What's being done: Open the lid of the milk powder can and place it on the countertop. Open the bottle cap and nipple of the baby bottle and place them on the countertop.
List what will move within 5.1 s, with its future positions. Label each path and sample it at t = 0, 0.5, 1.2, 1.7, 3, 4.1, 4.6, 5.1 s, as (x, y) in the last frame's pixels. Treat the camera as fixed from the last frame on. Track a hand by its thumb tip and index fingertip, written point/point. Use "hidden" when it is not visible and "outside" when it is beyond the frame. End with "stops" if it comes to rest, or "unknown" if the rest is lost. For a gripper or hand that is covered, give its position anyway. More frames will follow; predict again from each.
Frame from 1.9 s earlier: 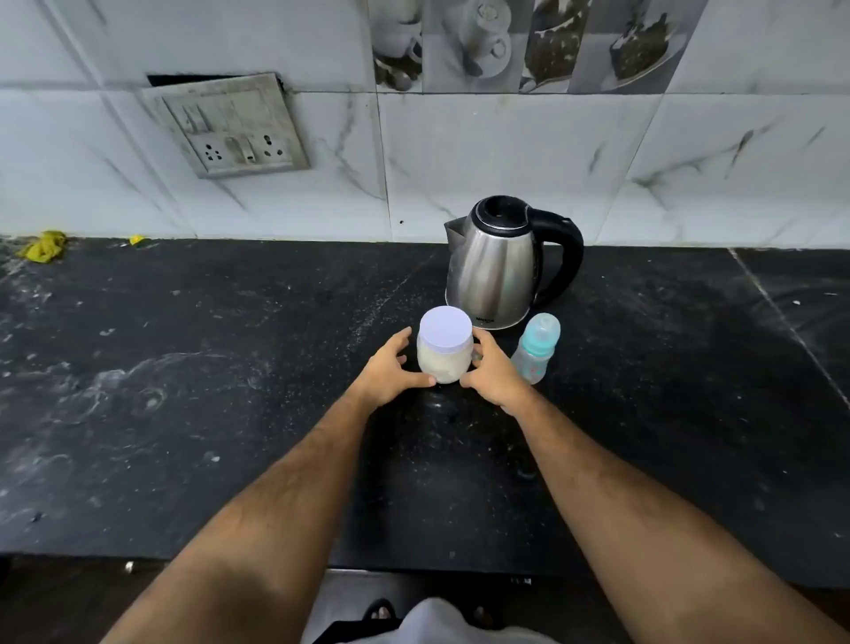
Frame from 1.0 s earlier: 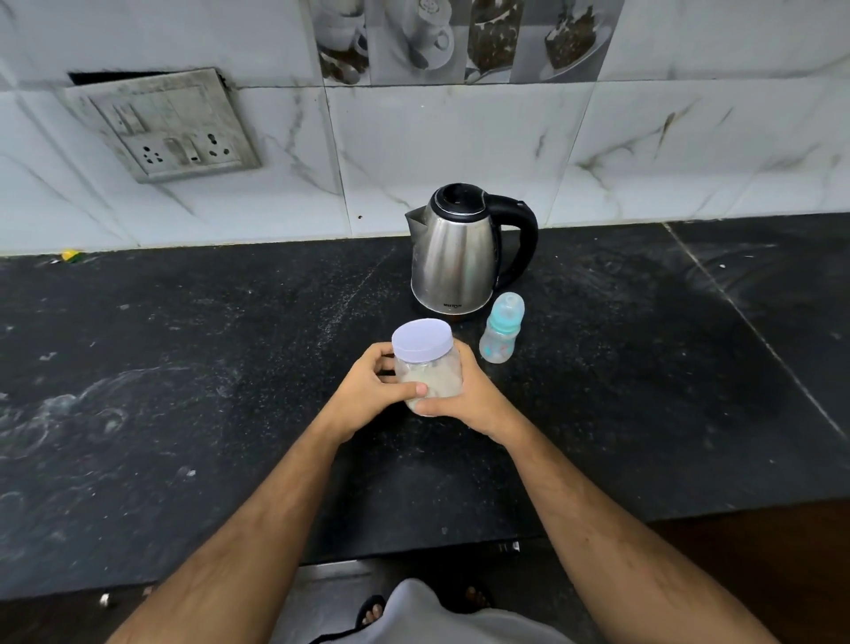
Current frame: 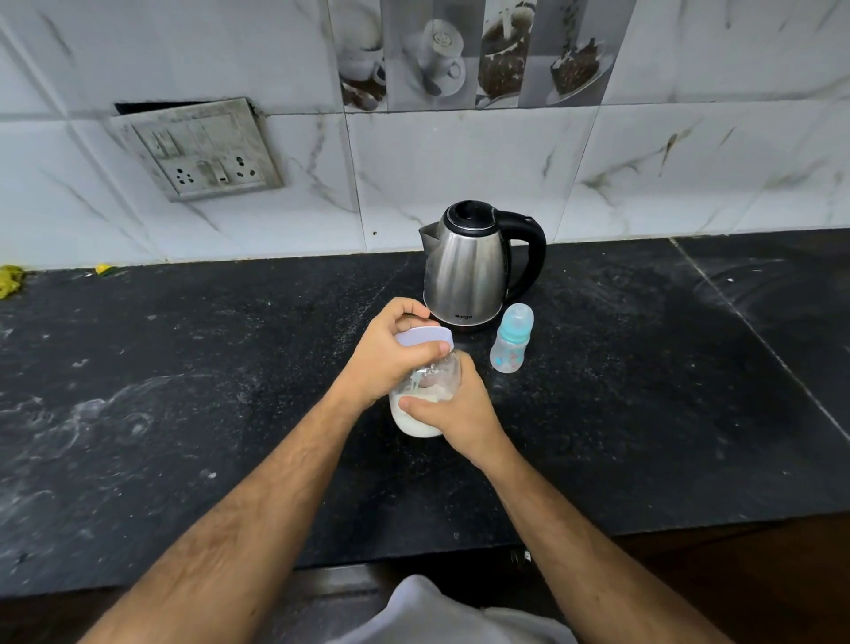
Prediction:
clear milk powder jar: (425, 392) (431, 386) (443, 376) (433, 378) (429, 378) (392, 377) (377, 369) (377, 370)
lavender jar lid: (424, 339) (426, 343) (438, 335) (427, 336) (318, 374) stops
small mint measuring scoop: hidden hidden hidden hidden (428, 353) (388, 359) (373, 353) (373, 353)
left hand: (448, 348)/(433, 323) (429, 337)/(420, 307) (424, 358)/(409, 309) (447, 365)/(416, 301) (320, 368)/(310, 379) (366, 382)/(369, 371) (352, 379)/(349, 362) (410, 412)/(414, 401)
right hand: (395, 404)/(431, 360) (407, 400)/(442, 345) (417, 390)/(457, 342) (411, 395)/(446, 345) (404, 403)/(429, 365) (382, 410)/(399, 372) (361, 407)/(386, 352) (443, 392)/(454, 377)

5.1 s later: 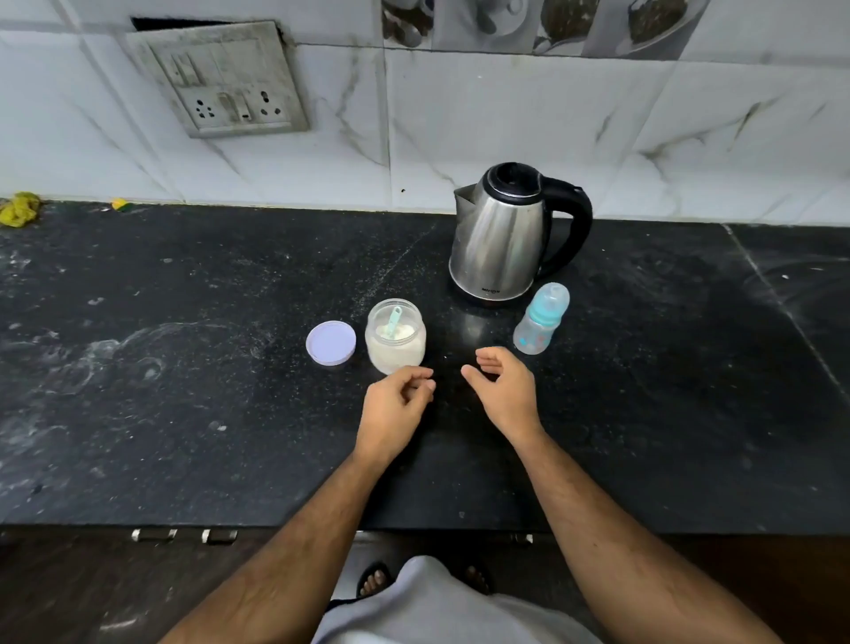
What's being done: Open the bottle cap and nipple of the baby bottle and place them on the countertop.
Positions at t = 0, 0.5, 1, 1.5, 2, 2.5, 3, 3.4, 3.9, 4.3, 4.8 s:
clear baby bottle: (534, 333) (534, 333) (539, 347) (549, 390) (539, 397) (546, 406) (608, 402) (610, 396) (593, 389) (593, 381) (596, 352)
clear dome bottle cap: (551, 297) (551, 297) (556, 309) (560, 332) (551, 331) (557, 318) (565, 336) (565, 336) hidden hidden hidden
bottle nipple with teal ring: (545, 313) (545, 313) (550, 326) (558, 354) (545, 353) (555, 362) (622, 362) (626, 356) (611, 343) (611, 320) (612, 310)
left hand: (427, 387)/(433, 376) (526, 339)/(512, 305) (546, 339)/(541, 310) (553, 353)/(557, 332) (549, 338)/(550, 319) (555, 320)/(552, 295) (568, 351)/(559, 316) (568, 352)/(559, 317) (615, 337)/(605, 312) (632, 339)/(632, 343) (632, 323)/(641, 325)
right hand: (464, 370)/(476, 355) (540, 350)/(564, 324) (536, 348)/(546, 323) (537, 390)/(540, 360) (525, 391)/(529, 363) (530, 399)/(550, 374) (592, 395)/(616, 373) (596, 389)/(619, 365) (583, 383)/(587, 357) (580, 375)/(565, 358) (576, 356)/(597, 338)

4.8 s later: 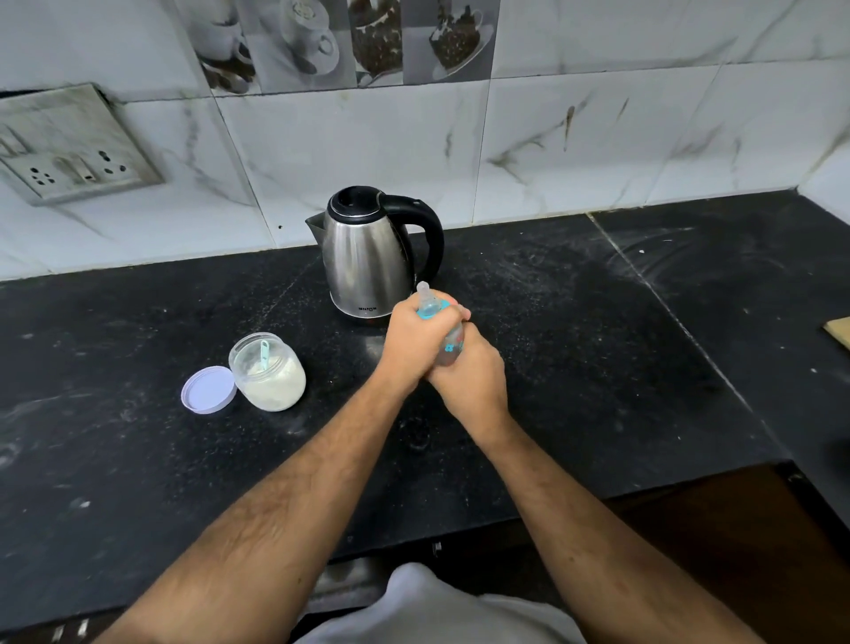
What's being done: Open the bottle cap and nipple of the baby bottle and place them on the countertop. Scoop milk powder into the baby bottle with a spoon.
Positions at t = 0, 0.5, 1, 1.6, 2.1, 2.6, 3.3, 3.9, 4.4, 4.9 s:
clear baby bottle: (446, 349) (437, 383) (446, 367) (445, 358) (425, 382) (420, 377) (440, 376) (448, 370) (438, 378) (352, 393)
bottle nipple with teal ring: (430, 307) (424, 316) (438, 312) (432, 325) (409, 324) (403, 333) (385, 332) (391, 351) stops
left hand: (458, 315)/(464, 316) (456, 332)/(464, 333) (455, 296)/(460, 290) (449, 301)/(457, 308) (446, 337)/(441, 303) (410, 353)/(414, 328) (401, 350)/(389, 329) (402, 368)/(389, 339) (393, 384)/(388, 367) (338, 412)/(343, 387)
right hand: (423, 356)/(443, 335) (413, 380)/(410, 387) (422, 365)/(420, 358) (421, 369)/(438, 360) (400, 383)/(402, 363) (396, 383)/(415, 357) (418, 391)/(442, 364) (429, 390)/(450, 361) (421, 395)/(438, 368) (341, 412)/(351, 381)

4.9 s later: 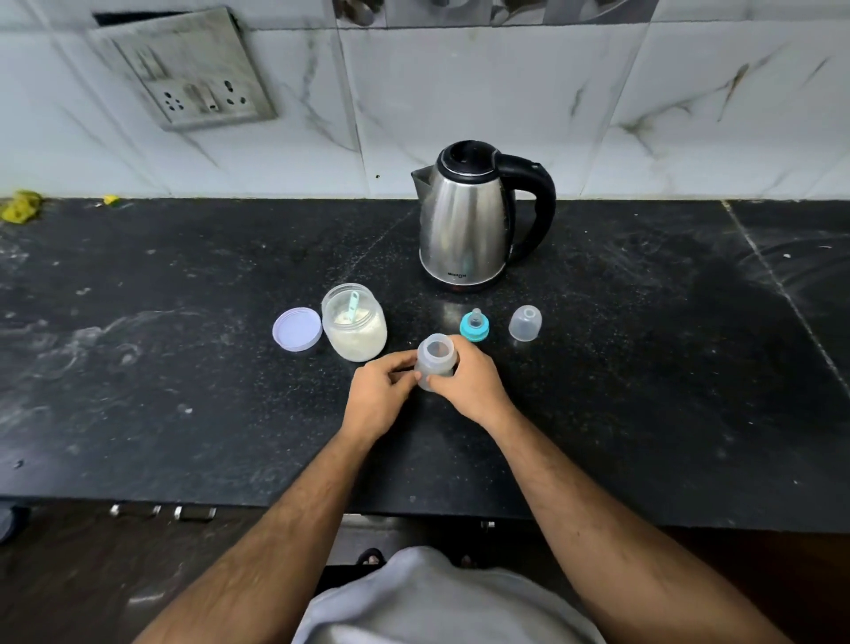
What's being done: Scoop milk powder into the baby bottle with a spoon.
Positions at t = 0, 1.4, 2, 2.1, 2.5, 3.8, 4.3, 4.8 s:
clear baby bottle: (436, 361) (416, 364) stops
small mint measuring scoop: (352, 305) (347, 306) (358, 315) (358, 314) (350, 306) (355, 309) (363, 312) (379, 300)
left hand: (417, 376)/(425, 353) (375, 346)/(341, 301) (369, 346)/(345, 294) (369, 346)/(345, 293) (369, 345)/(344, 294) (367, 348)/(345, 296) (370, 349)/(348, 299) (371, 354)/(318, 298)
right hand: (421, 377)/(433, 347) (351, 289)/(348, 293) (355, 292)/(354, 292) (358, 293)/(355, 291) (361, 288)/(356, 287) (374, 307)/(366, 308) (387, 305)/(379, 314) (405, 307)/(400, 308)

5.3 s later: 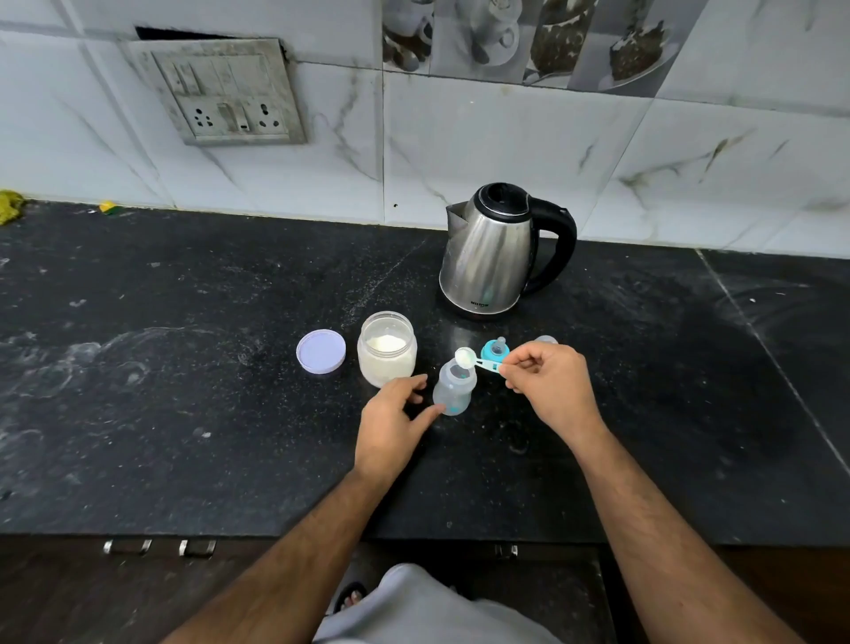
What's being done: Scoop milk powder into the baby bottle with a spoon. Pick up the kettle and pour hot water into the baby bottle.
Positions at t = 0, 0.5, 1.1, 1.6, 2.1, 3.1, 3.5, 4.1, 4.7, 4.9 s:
clear milk powder jar: (386, 351) (386, 351) (386, 351) (386, 351) (386, 351) (380, 345) (369, 340) stops
clear baby bottle: (454, 389) (456, 388) (457, 388) (455, 387) (454, 387) (454, 387) (454, 387) (454, 387) (456, 360) (456, 362)
small mint measuring scoop: (477, 361) (472, 372) (476, 368) (468, 375) (446, 333) (389, 333) (378, 329) stops
left hand: (442, 411)/(426, 379) (464, 394)/(451, 364) (461, 394)/(445, 360) (449, 398)/(431, 366) (391, 370)/(384, 362) (393, 362)/(365, 324) (382, 359)/(357, 321) (479, 419)/(435, 363) (480, 378)/(459, 349) (479, 380)/(458, 350)
right hand: (507, 371)/(503, 369) (499, 384)/(498, 384) (502, 384)/(499, 383) (497, 390)/(493, 389) (476, 343)/(470, 341) (408, 306)/(401, 302) (461, 319)/(458, 318) (522, 316)/(519, 316) (545, 264)/(580, 234) (541, 254)/(554, 239)

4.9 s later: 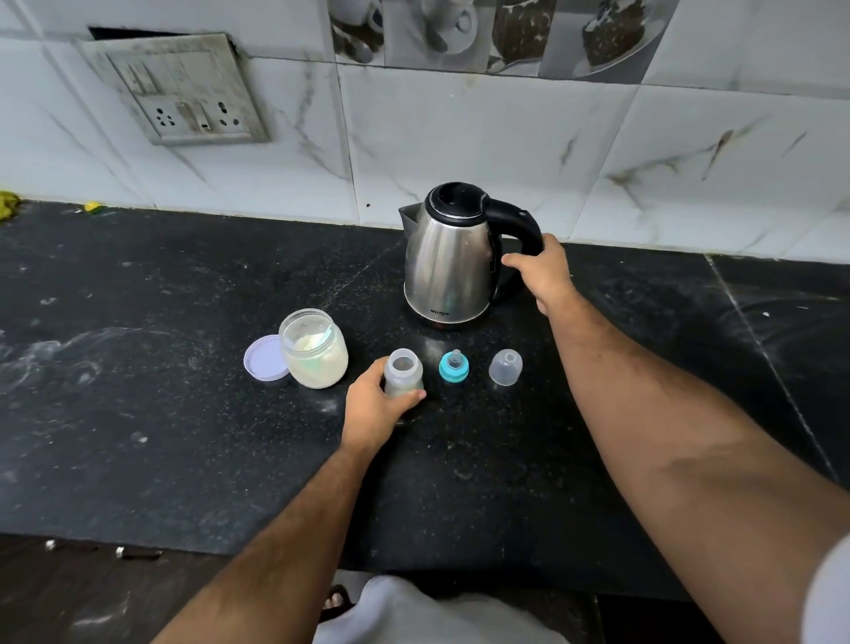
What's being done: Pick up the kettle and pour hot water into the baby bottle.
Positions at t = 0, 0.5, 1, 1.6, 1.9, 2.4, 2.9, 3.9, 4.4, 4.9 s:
clear baby bottle: (404, 374) (402, 376) (403, 376) (401, 375) (395, 389) (383, 409) (375, 397) (385, 388) stops
steel electric kettle: (453, 255) (454, 254) (457, 247) (512, 251) (509, 351) (496, 423) (496, 428) (490, 418) (496, 423) (497, 428)
left hand: (425, 396)/(405, 362) (422, 395)/(408, 361) (422, 397)/(405, 361) (419, 398)/(402, 364) (412, 413)/(401, 377) (394, 436)/(381, 399) (384, 426)/(380, 379) (391, 416)/(387, 366) (395, 418)/(390, 368) (392, 423)/(387, 373)
right hand: (504, 260)/(522, 243) (510, 259)/(511, 253) (511, 258)/(518, 246) (608, 255)/(620, 254) (604, 348)/(620, 353) (583, 421)/(594, 423) (581, 402)/(585, 405) (572, 378)/(571, 376) (575, 376)/(579, 381) (575, 379)/(579, 382)

